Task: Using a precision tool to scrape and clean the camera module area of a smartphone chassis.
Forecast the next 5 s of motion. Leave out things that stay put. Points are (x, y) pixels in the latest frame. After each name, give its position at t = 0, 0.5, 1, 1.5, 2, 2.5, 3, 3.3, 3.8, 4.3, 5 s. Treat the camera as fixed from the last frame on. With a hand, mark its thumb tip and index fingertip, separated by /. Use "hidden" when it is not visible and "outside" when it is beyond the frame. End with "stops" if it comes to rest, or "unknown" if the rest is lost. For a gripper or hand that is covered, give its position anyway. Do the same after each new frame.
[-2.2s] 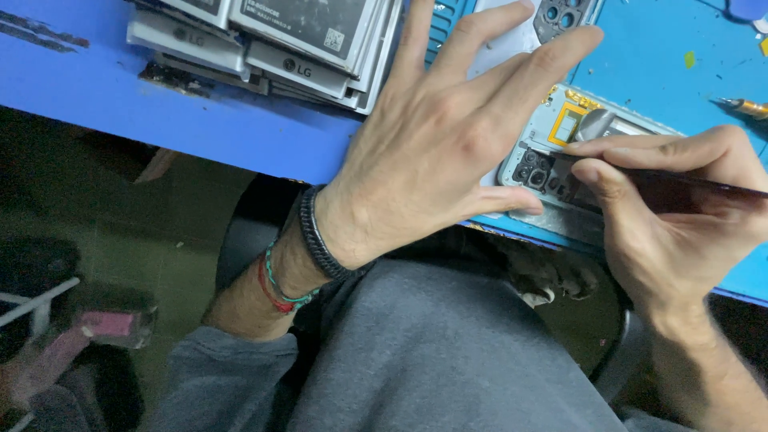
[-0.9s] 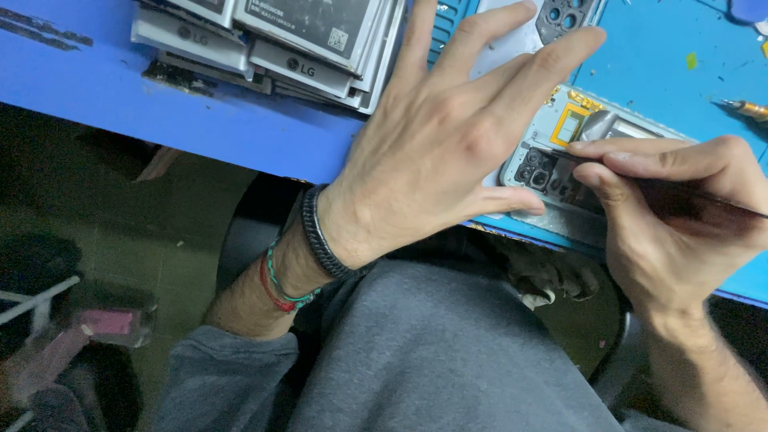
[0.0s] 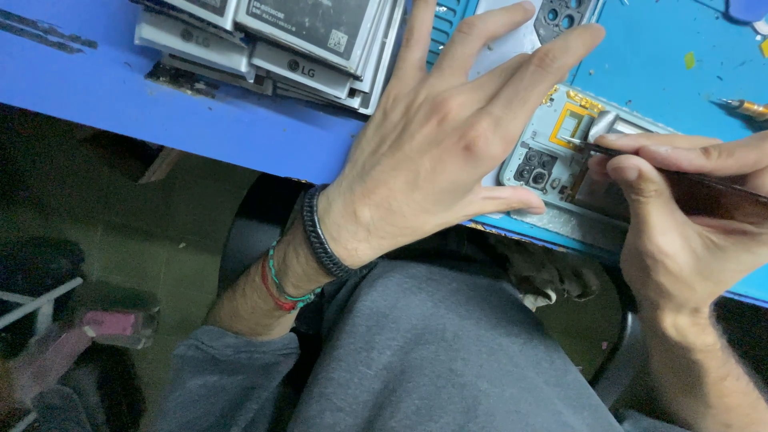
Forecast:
black precision tweezers: (678, 178) (665, 181) (661, 194) (691, 190) (714, 203) (699, 191) (657, 220) (653, 219) (649, 216) (648, 238) (645, 242)
left hand: (535, 223)/(585, 34) (540, 217)/(586, 31) (541, 216)/(584, 34) (567, 204)/(613, 78) (601, 166)/(577, 182) (580, 106)/outside (549, 222)/(614, 32) (548, 212)/(614, 29) (547, 206)/(605, 29) (543, 200)/(604, 36) (542, 207)/(600, 31)
right hand: (622, 140)/(647, 161) (585, 155)/(632, 169) (589, 159)/(630, 174) (644, 168)/(670, 178) (719, 214)/(711, 187) (659, 174)/(722, 155) (565, 187)/(600, 197) (570, 188)/(606, 197) (585, 179)/(607, 202) (584, 191)/(596, 219) (577, 192)/(591, 220)

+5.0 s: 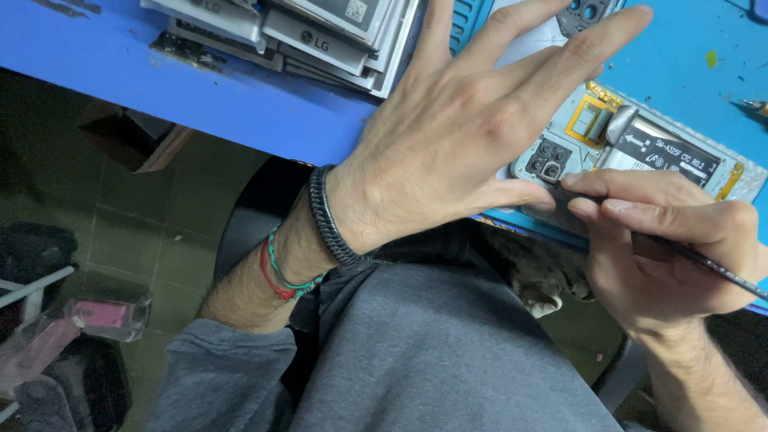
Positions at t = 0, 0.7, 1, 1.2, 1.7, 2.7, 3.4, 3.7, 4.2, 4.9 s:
right hand: (592, 189)/(605, 218) (587, 190)/(602, 216) (588, 192)/(602, 218) (592, 189)/(605, 218) (587, 187)/(607, 221) (581, 194)/(603, 210) (578, 191)/(602, 218) (586, 189)/(604, 220) (586, 195)/(633, 220) (586, 191)/(602, 214)

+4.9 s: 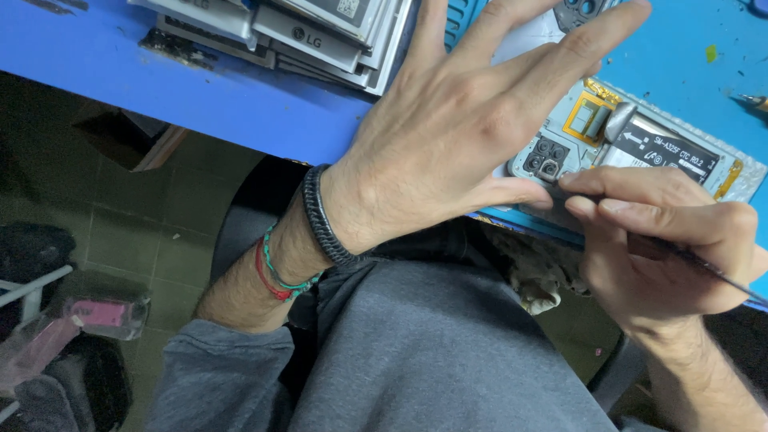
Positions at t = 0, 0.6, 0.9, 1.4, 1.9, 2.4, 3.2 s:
black precision tweezers: (659, 241) (662, 205) (661, 204) (665, 202) (656, 201) (674, 198) (718, 190)
left hand: (549, 204)/(631, 7) (551, 207)/(633, 4) (549, 205)/(631, 6) (549, 210)/(630, 9) (553, 204)/(633, 5) (553, 207)/(641, 10) (617, 52)/(522, 98)
right hand: (584, 189)/(601, 213) (600, 165)/(637, 191) (594, 165)/(623, 191) (602, 157)/(615, 185) (584, 159)/(614, 178) (618, 157)/(639, 189) (731, 200)/(741, 175)

